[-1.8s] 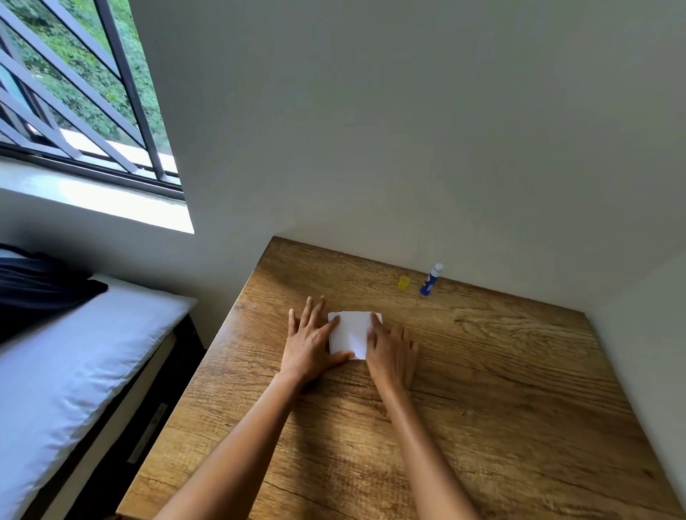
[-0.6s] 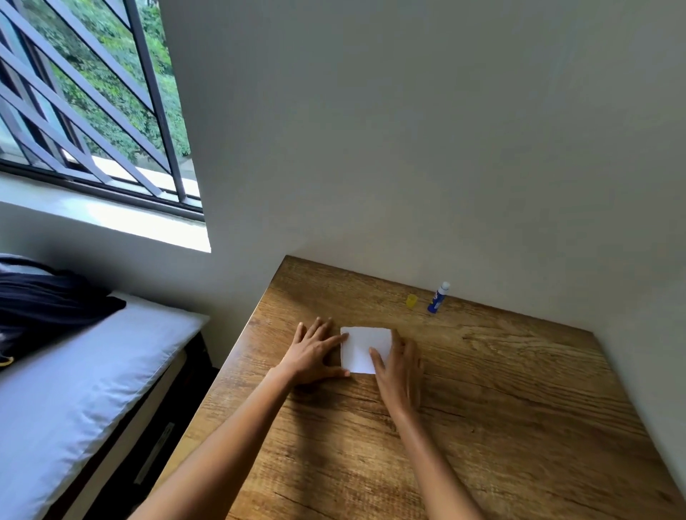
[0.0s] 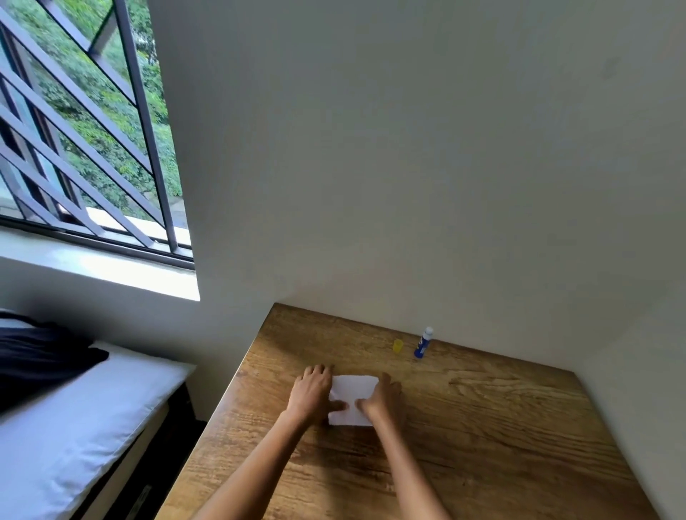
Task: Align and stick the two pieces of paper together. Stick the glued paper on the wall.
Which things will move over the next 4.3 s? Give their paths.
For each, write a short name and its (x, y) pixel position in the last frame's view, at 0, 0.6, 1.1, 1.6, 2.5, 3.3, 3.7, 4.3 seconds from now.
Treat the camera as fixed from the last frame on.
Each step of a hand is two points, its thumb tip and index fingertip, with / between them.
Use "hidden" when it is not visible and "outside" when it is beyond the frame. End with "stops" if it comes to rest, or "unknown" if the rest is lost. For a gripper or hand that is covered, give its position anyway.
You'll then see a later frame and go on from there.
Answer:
white square of glued paper: (353, 400) (356, 400) (368, 395) (427, 310) (424, 277) (420, 271) (420, 251) (427, 230)
left hand: (346, 400)/(332, 362) (347, 400)/(334, 367) (348, 373)/(349, 357) (402, 281)/(397, 269) (398, 252)/(404, 252) (395, 260)/(398, 260) (388, 257)/(378, 252) (403, 250)/(407, 255)
right hand: (357, 399)/(384, 376) (355, 399)/(381, 376) (374, 373)/(380, 373) (455, 291)/(444, 306) (455, 252)/(445, 279) (402, 230)/(403, 234) (398, 216)/(397, 220) (405, 254)/(401, 265)

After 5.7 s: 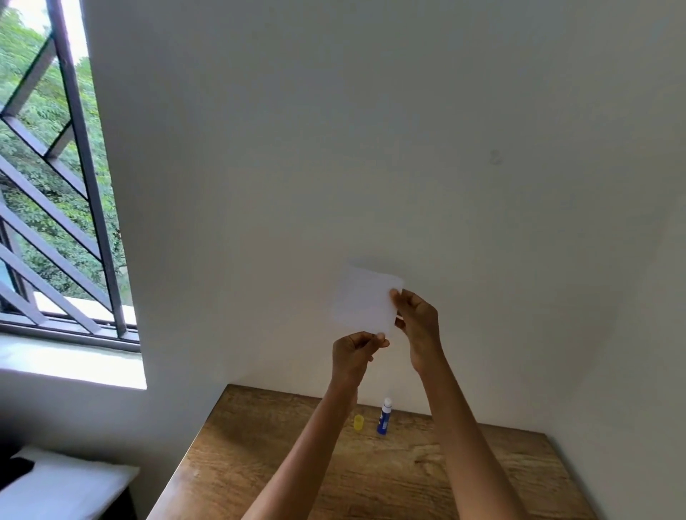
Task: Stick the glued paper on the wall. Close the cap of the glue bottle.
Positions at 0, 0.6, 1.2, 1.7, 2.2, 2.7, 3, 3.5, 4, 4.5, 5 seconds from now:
white square of glued paper: (367, 300) (360, 308) (357, 311) (369, 317) (368, 323) (369, 326) (366, 327) (382, 389) (434, 415) (450, 443) (437, 453)
left hand: (384, 335)/(388, 341) (354, 317)/(351, 325) (352, 308)/(352, 312) (365, 314)/(363, 321) (365, 298)/(362, 302) (354, 299)/(361, 312) (345, 302)/(352, 318) (350, 363)/(359, 381) (415, 435)/(417, 448) (422, 457)/(424, 460) (421, 462)/(414, 471)
right hand: (391, 293)/(386, 293) (377, 307)/(379, 310) (367, 321)/(373, 320) (385, 295)/(390, 320) (386, 296)/(383, 310) (385, 296)/(381, 302) (390, 300)/(388, 324) (400, 392)/(398, 391) (456, 433)/(455, 446) (474, 473)/(477, 474) (471, 474)/(472, 474)

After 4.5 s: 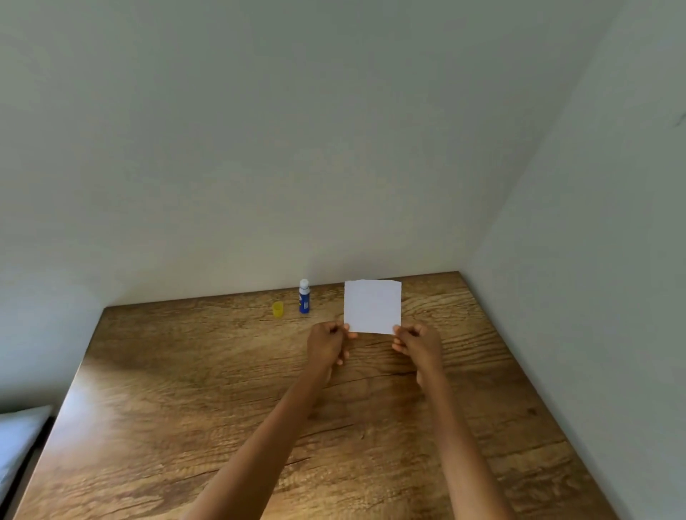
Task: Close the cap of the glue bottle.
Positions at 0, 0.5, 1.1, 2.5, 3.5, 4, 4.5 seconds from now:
white square of glued paper: (372, 307) (360, 318) stops
blue glue stick: (304, 297) (304, 297) (304, 294) (222, 181) (213, 166) (210, 181) (218, 198)
left hand: (346, 325)/(348, 326) (345, 330)/(339, 340) (301, 308)/(294, 292) (217, 179)/(219, 163) (206, 161)/(215, 151) (201, 173)/(211, 162) (208, 194)/(216, 181)
right hand: (396, 326)/(398, 325) (393, 326)/(394, 325) (310, 304)/(310, 282) (212, 218)/(219, 208) (213, 203)/(207, 205) (214, 212)/(213, 220) (219, 226)/(220, 223)

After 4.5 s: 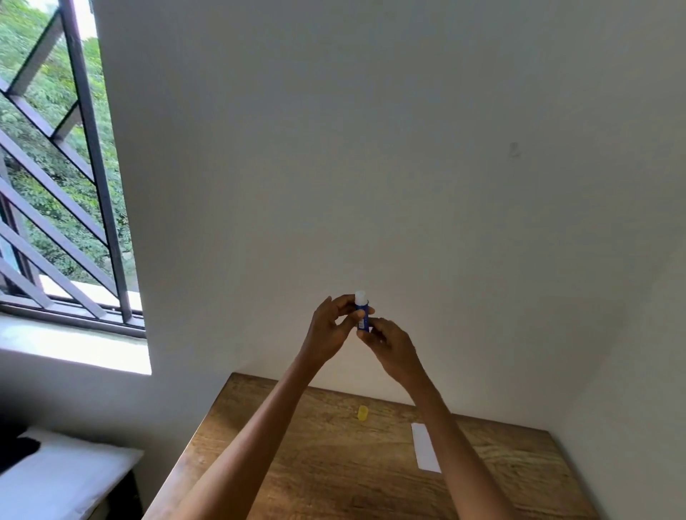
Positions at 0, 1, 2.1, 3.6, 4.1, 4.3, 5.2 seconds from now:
blue glue stick: (362, 311) (364, 335) (370, 322) (379, 332) (369, 336) (363, 346) (346, 386)
left hand: (360, 307)/(366, 300) (361, 332)/(366, 324) (367, 320)/(375, 309) (376, 332)/(383, 322) (366, 340)/(372, 327) (362, 351)/(367, 339) (344, 393)/(347, 376)
right hand: (357, 330)/(356, 328) (359, 355)/(357, 355) (363, 336)/(373, 335) (370, 347)/(378, 345) (363, 350)/(370, 348) (355, 360)/(366, 359) (339, 403)/(347, 400)

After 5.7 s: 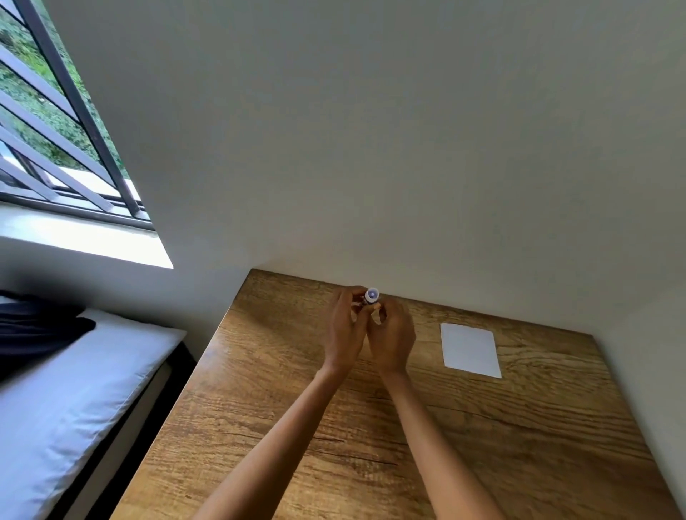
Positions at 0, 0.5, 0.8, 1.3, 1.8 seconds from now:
blue glue stick: (371, 299) (356, 313) (350, 311) (368, 292) (379, 300)
yellow glue cap: hidden hidden (382, 312) (386, 280) (389, 289)
left hand: (369, 304)/(369, 292) (361, 321)/(357, 311) (355, 317)/(352, 307) (374, 300)/(377, 284) (383, 304)/(384, 298)
right hand: (365, 306)/(372, 310) (380, 301)/(394, 295) (381, 305)/(384, 308) (381, 283)/(386, 269) (380, 292)/(387, 285)

